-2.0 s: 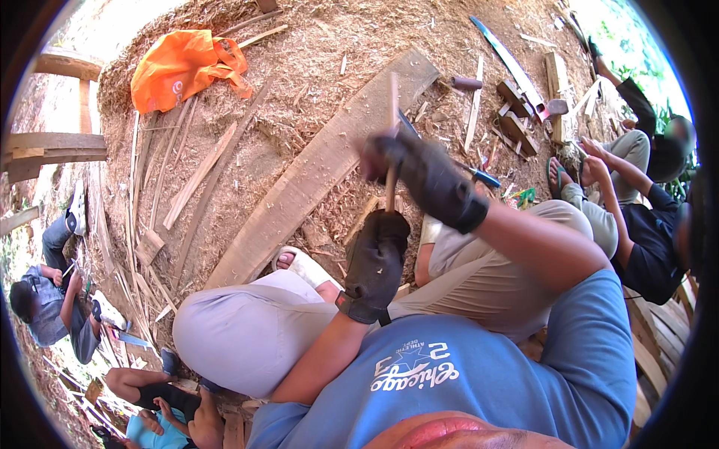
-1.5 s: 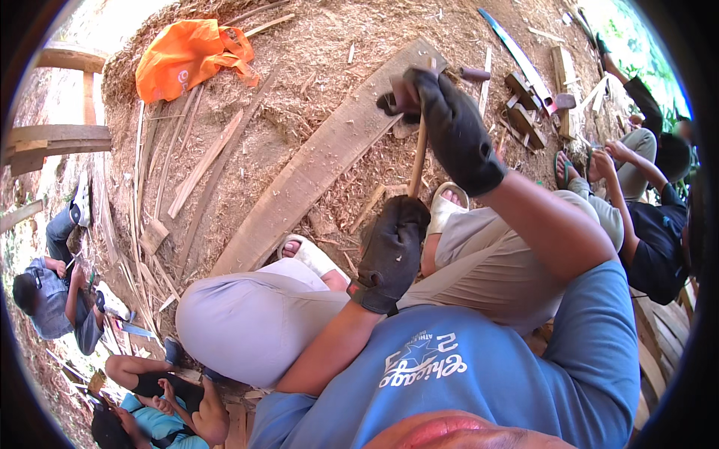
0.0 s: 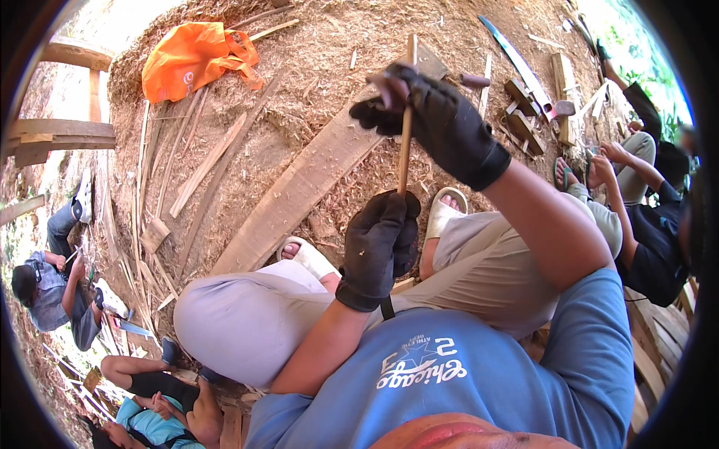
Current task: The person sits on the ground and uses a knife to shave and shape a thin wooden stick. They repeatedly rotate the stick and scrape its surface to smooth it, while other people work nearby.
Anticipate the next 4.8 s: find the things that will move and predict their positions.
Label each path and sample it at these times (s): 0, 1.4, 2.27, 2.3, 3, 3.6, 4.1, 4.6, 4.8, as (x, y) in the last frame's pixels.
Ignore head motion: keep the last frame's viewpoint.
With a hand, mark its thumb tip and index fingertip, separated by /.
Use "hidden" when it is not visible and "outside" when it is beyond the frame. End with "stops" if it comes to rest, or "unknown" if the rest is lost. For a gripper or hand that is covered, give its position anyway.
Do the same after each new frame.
thin wooden stick: (407, 121) (413, 123) (388, 128) (379, 128) (379, 127) (385, 132) (424, 113) (385, 118) (398, 110)
folded brown sandpaper: (390, 89) (398, 72) (370, 137) (361, 160) (362, 163) (366, 173) (421, 55) (366, 173) (381, 117)
left hand: (397, 198)/(413, 208) (406, 206)/(420, 215) (389, 199)/(401, 204) (385, 196)/(398, 202) (378, 192)/(394, 196) (382, 191)/(400, 194) (400, 197)/(413, 209) (383, 196)/(398, 199) (386, 196)/(401, 205)
right hand: (417, 75)/(390, 98) (410, 64)/(389, 75) (388, 128)/(363, 122) (383, 137)/(359, 133) (379, 147)/(358, 141) (386, 150)/(370, 164) (443, 50)/(404, 51) (380, 161)/(357, 164) (396, 110)/(373, 109)

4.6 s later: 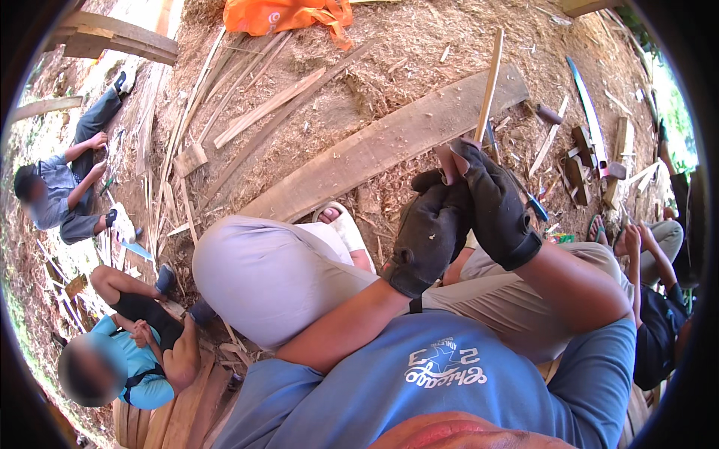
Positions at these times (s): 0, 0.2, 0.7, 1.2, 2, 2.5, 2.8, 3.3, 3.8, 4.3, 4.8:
thin wooden stick: (484, 117) (499, 115) (508, 130) (512, 130) (512, 135) (504, 127) (515, 135) (510, 132) (470, 122) (518, 137) (496, 127)
folded brown sandpaper: (452, 161) (480, 114) (515, 84) (519, 77) (525, 80) (502, 88) (521, 79) (511, 83) (440, 162) (532, 75) (484, 111)
left hand: (460, 188)/(471, 196) (464, 189)/(474, 202) (470, 194)/(475, 214) (469, 199)/(475, 220) (468, 206)/(475, 219) (466, 200)/(472, 217) (472, 203)/(475, 227) (469, 197)/(476, 221) (449, 192)/(461, 199) (472, 203)/(475, 225) (462, 198)/(471, 213)
right hand: (472, 154)/(442, 150) (499, 113)/(471, 105) (531, 83)/(498, 79) (537, 81)/(505, 68) (538, 82)/(508, 73) (517, 93)/(488, 84) (536, 81)/(508, 71) (523, 86)/(490, 80) (459, 154)/(436, 149) (542, 77)/(516, 66) (505, 106)/(471, 101)

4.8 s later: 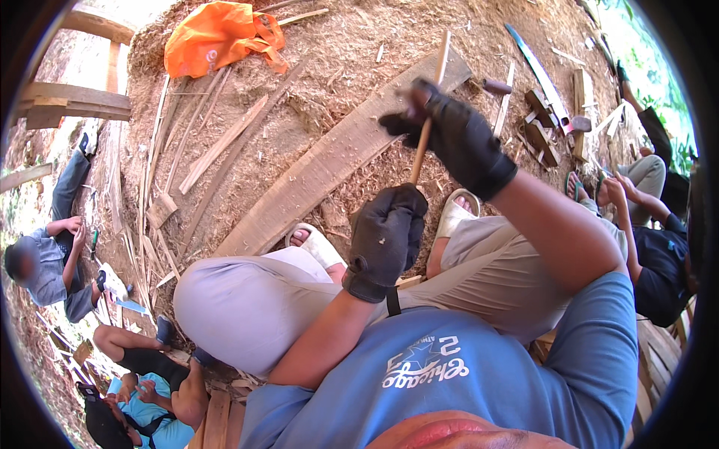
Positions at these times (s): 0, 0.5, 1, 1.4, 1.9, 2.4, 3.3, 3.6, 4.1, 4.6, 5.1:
thin wooden stick: (429, 114) (404, 113) (451, 116) (454, 115) (402, 112) (421, 119) (408, 114) (445, 121) (423, 125) (463, 119) (418, 116)
folded brown sandpaper: (415, 102) (381, 164) (455, 53) (460, 51) (379, 159) (403, 121) (383, 164) (439, 75) (403, 130) (468, 48) (393, 149)
left hand: (411, 194)/(423, 207) (396, 190)/(410, 203) (420, 197)/(429, 213) (418, 200)/(426, 217) (397, 188)/(411, 201) (407, 195)/(418, 209) (398, 192)/(414, 196) (420, 196)/(430, 220) (411, 198)/(422, 217) (427, 203)/(435, 225) (405, 201)/(420, 210)
right hand: (434, 92)/(401, 96) (398, 146)/(376, 142) (469, 51)/(443, 53) (467, 45)/(443, 52) (404, 136)/(381, 142) (423, 106)/(397, 118) (403, 154)/(382, 151) (456, 65)/(430, 69) (424, 116)/(396, 116) (483, 48)/(454, 45) (415, 131)/(389, 134)

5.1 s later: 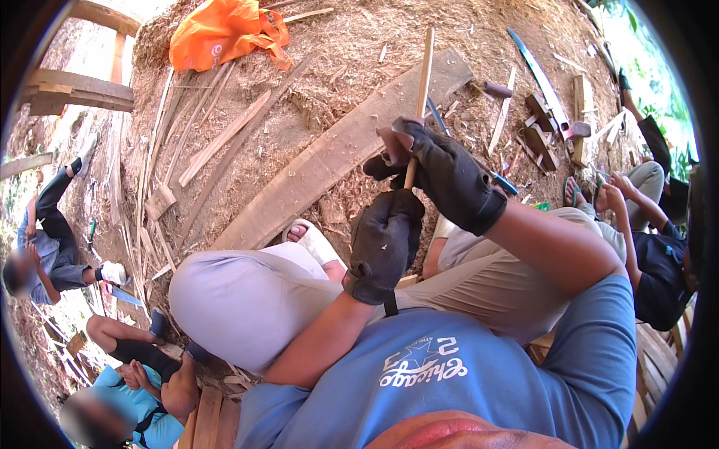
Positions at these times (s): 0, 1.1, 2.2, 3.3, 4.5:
thin wooden stick: (420, 112) (441, 107) (439, 110) (451, 191) (416, 132)
folded brown sandpaper: (394, 144) (440, 68) (432, 82) (421, 196) (400, 160)
left hand: (405, 195)/(419, 205) (393, 190)/(399, 168) (404, 194)/(422, 196) (406, 209)/(412, 163) (404, 169)/(404, 159)
right hand: (417, 126)/(391, 129) (477, 80)/(431, 54) (455, 77)/(427, 94) (423, 192)/(416, 198) (406, 147)/(392, 146)

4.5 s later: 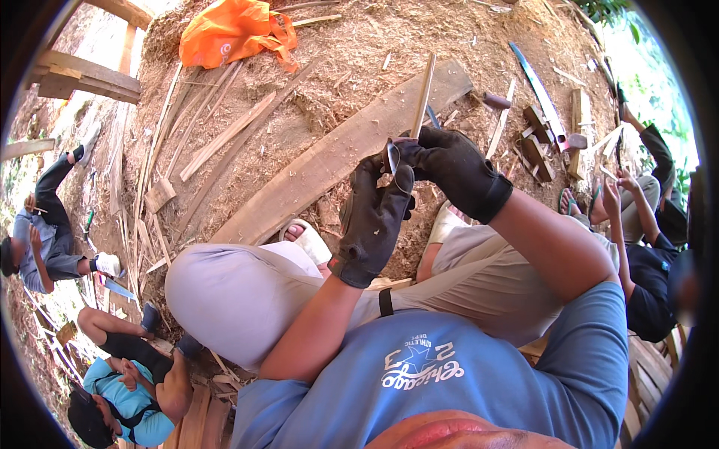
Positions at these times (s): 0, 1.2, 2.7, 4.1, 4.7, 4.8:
thin wooden stick: (415, 135) (435, 136) (425, 133) (436, 133) (429, 121) (432, 127)
folded brown sandpaper: (399, 161) (443, 90) (414, 130) (448, 83) (412, 137) (430, 109)
left hand: (402, 168)/(402, 160) (412, 207)/(411, 202) (410, 209)/(407, 207) (416, 197)/(408, 208) (415, 192)/(414, 197) (419, 192)/(416, 202)
right hand: (405, 148)/(392, 148) (453, 79)/(428, 86) (421, 121)/(403, 128) (460, 72)/(446, 78) (426, 124)/(422, 146) (443, 98)/(432, 116)

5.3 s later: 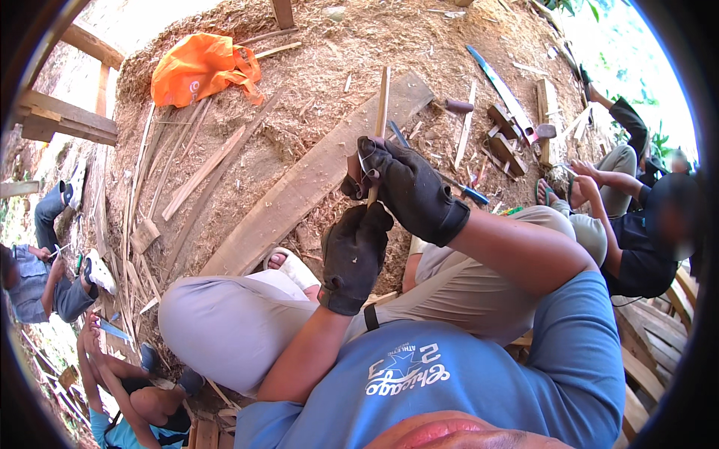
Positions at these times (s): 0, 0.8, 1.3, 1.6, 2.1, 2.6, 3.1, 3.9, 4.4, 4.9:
thin wooden stick: (379, 141) (393, 151) (381, 141) (394, 148) (373, 140) (400, 141) (360, 133) (368, 132) (381, 125) (381, 127)
folded brown sandpaper: (362, 167) (383, 138) (363, 163) (387, 109) (355, 173) (388, 113) (349, 182) (354, 181) (366, 176) (371, 123)
left hand: (383, 207)/(385, 219) (380, 214)/(389, 240) (371, 208)/(386, 215) (381, 209)/(387, 219) (377, 213)/(375, 203) (385, 210)/(397, 225) (363, 211)/(375, 197) (373, 203)/(383, 206) (379, 213)/(396, 210) (374, 203)/(388, 228)
right hand: (368, 151)/(367, 168) (387, 130)/(393, 149) (373, 149)/(360, 160) (396, 102)/(379, 113) (367, 160)/(362, 174) (397, 100)/(386, 121) (363, 179)/(352, 172) (361, 162)/(351, 189) (371, 145)/(370, 179) (373, 104)/(361, 139)

